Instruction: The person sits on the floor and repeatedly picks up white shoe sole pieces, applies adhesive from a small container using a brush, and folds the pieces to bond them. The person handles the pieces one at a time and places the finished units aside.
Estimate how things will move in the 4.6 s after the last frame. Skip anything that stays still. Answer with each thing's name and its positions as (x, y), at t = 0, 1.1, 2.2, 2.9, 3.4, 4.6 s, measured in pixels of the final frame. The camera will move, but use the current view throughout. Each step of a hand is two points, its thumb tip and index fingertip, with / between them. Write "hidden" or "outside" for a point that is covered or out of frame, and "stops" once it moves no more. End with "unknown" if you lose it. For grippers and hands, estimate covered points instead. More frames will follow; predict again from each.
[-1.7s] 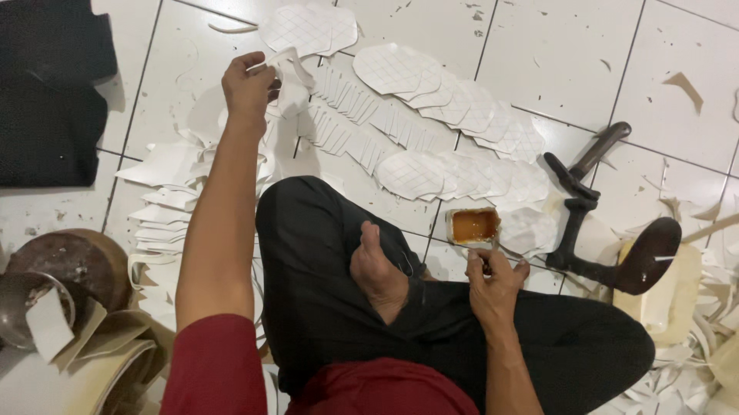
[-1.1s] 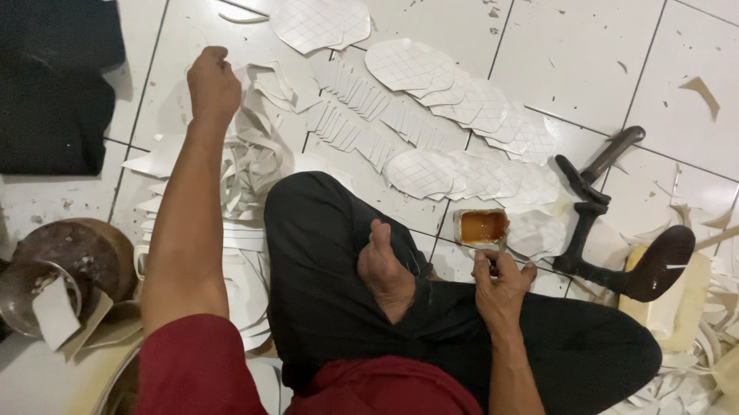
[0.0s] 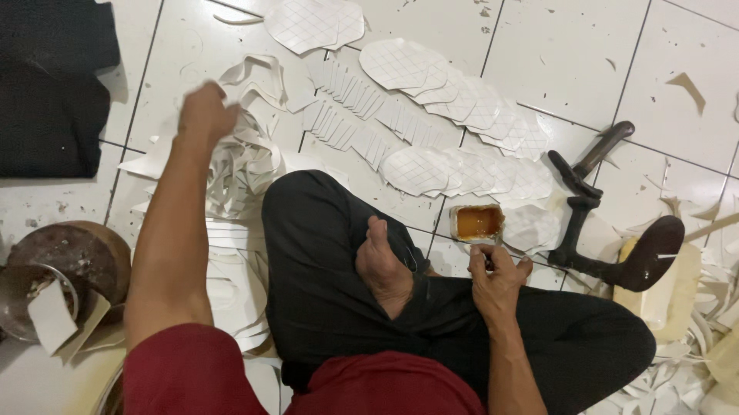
small glue brush: (494, 244) (506, 239) (493, 241) (484, 222) (497, 240) (506, 273)
curved white shoe strip: hidden (215, 164) (332, 275) (347, 276) (420, 283) (467, 278)
left hand: (241, 110)/(222, 102) (207, 150)/(204, 168) (328, 279)/(347, 263) (336, 290)/(336, 273) (405, 286)/(415, 269) (455, 294)/(468, 254)
right hand: (475, 248)/(475, 251) (511, 241)/(508, 241) (493, 244)/(506, 231) (487, 225)/(486, 221) (496, 243)/(501, 238) (501, 272)/(503, 263)

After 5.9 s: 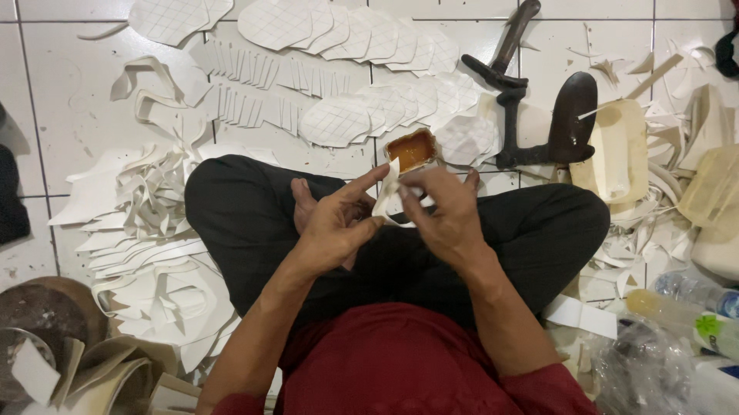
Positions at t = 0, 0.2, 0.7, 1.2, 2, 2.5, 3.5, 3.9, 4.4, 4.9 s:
small glue brush: (401, 190) (397, 193) (388, 201) (386, 208) (422, 153) (421, 147) (381, 189) (382, 182) (387, 181) (377, 196)
curved white shoe strip: (385, 201) (384, 202) (381, 198) (380, 199) (349, 211) (351, 211) (374, 192) (372, 200) (379, 198) (374, 194)
left hand: (380, 223)/(379, 166) (381, 219)/(378, 161) (373, 202)/(368, 168) (372, 198)/(362, 167) (328, 205)/(344, 197) (343, 215)/(338, 194) (366, 208)/(365, 171) (369, 220)/(368, 176) (370, 222)/(372, 179) (364, 196)/(362, 162)
right hand: (398, 189)/(396, 182) (395, 196)/(395, 187) (390, 197)/(388, 187) (383, 207)/(381, 200) (423, 152)/(426, 148) (419, 148)/(425, 147) (379, 196)/(376, 186) (390, 181)/(387, 174) (389, 185)/(388, 177) (380, 192)/(376, 185)

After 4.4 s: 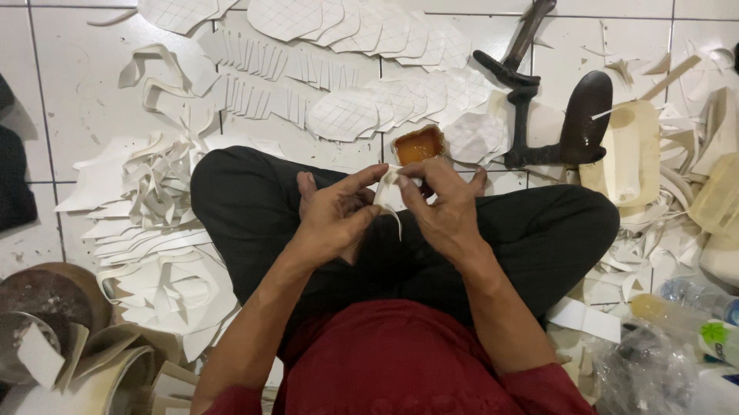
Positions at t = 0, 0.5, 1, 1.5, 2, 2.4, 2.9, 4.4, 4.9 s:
small glue brush: (396, 176) (385, 191) (383, 194) (386, 190) (388, 188) (388, 190) (387, 209) (437, 178) (437, 172)
curved white shoe strip: (387, 194) (382, 189) (381, 197) (381, 196) (382, 195) (382, 187) (379, 187) (253, 100) (317, 112)
left hand: (377, 218)/(381, 174) (371, 191)/(371, 157) (372, 189)/(380, 176) (380, 204)/(378, 175) (378, 202)/(383, 173) (376, 194)/(383, 172) (373, 201)/(382, 166) (249, 115)/(240, 89) (300, 117)/(295, 90)
right hand: (398, 180)/(397, 173) (388, 187)/(384, 180) (384, 192)/(384, 186) (389, 186)/(387, 181) (390, 186)/(386, 182) (389, 190)/(389, 185) (391, 205)/(391, 198) (423, 184)/(421, 185) (421, 175)/(423, 176)

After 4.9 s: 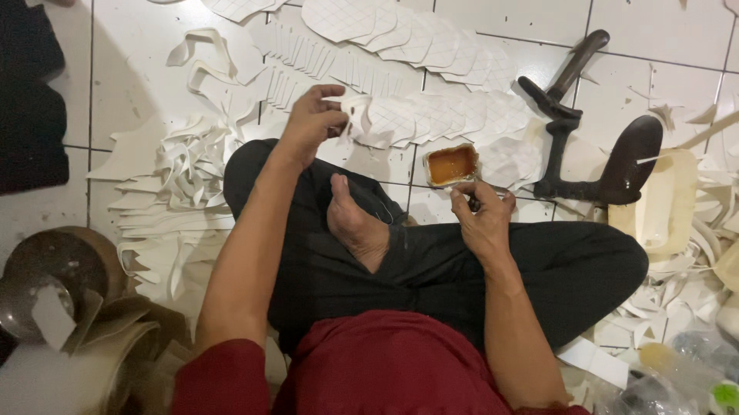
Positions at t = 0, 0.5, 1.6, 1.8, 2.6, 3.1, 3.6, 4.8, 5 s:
small glue brush: (470, 191) (470, 190) (458, 189) (460, 190) (452, 166) (462, 178) (460, 182) (439, 185) (418, 214)
curved white shoe strip: (358, 115) (326, 91) (318, 88) stops
curved white shoe strip: hidden hidden hidden hidden (226, 122) (377, 184) (404, 205) (415, 204) (414, 201)
left hand: (342, 118)/(340, 91) (310, 101)/(311, 80) (247, 127)/(237, 115) (245, 125)/(239, 118) (209, 97)/(183, 83) (376, 195)/(376, 169) (395, 215)/(405, 176) (406, 228)/(419, 179) (401, 223)/(413, 174)
right hand: (454, 192)/(455, 193) (455, 195)/(456, 196) (456, 195)/(456, 195) (455, 197)/(455, 194) (457, 166)/(460, 170) (462, 184)/(469, 186) (469, 184)/(468, 177) (444, 186)/(442, 182) (420, 215)/(419, 209)

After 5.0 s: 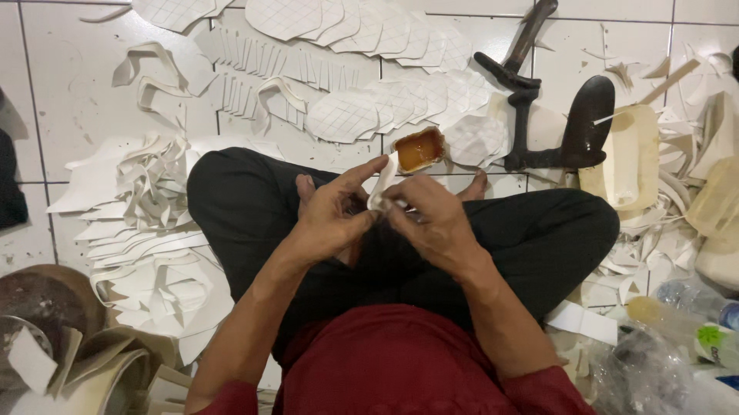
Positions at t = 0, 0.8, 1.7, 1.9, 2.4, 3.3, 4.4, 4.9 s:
small glue brush: (382, 203) (391, 188) (387, 207) (427, 164) (419, 147) (413, 167) (378, 201) (377, 190)
curved white shoe strip: (380, 190) (388, 180) (386, 185) (355, 186) (357, 197) (368, 189) (375, 189) (378, 195)
left hand: (370, 214)/(376, 164) (376, 191)/(369, 168) (371, 190)/(377, 163) (340, 182)/(352, 171) (352, 205)/(357, 185) (365, 211)/(364, 171) (370, 216)/(373, 173) (373, 196)/(376, 175)
right hand: (384, 204)/(382, 198) (395, 185)/(394, 179) (389, 207)/(387, 202) (432, 165)/(432, 162) (421, 144)/(425, 145) (419, 167)/(417, 159) (378, 202)/(378, 194) (382, 189)/(379, 183)

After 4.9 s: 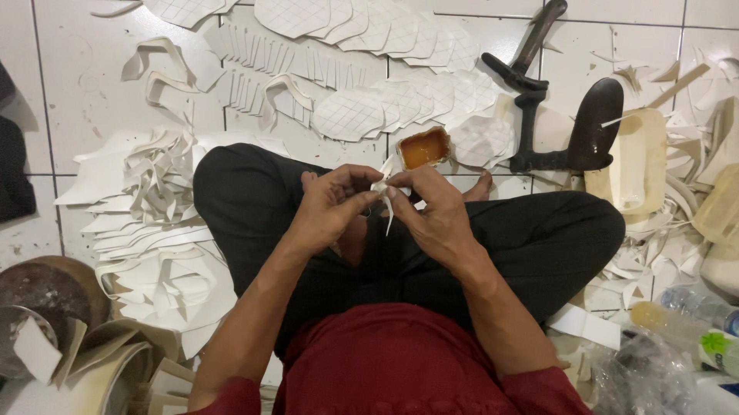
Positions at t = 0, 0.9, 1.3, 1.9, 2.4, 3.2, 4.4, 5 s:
small glue brush: (383, 188) (390, 194) (438, 152) (432, 167) (383, 183) (388, 201) (378, 181) (378, 210)
curved white shoe strip: (385, 194) (388, 194) (359, 195) (367, 194) (377, 196) (380, 179) (374, 179) (371, 176)
left hand: (379, 195)/(382, 173) (381, 214)/(388, 172) (359, 198)/(360, 171) (364, 196)/(366, 170) (368, 204)/(374, 169) (365, 194)/(373, 156) (363, 191)/(372, 152) (361, 190)/(362, 156)
right hand: (388, 187)/(386, 182) (392, 197)/(394, 193) (441, 151)/(441, 147) (426, 174)/(434, 173) (385, 185)/(381, 180) (384, 200)/(387, 196) (380, 182)/(376, 178) (378, 209)/(376, 205)

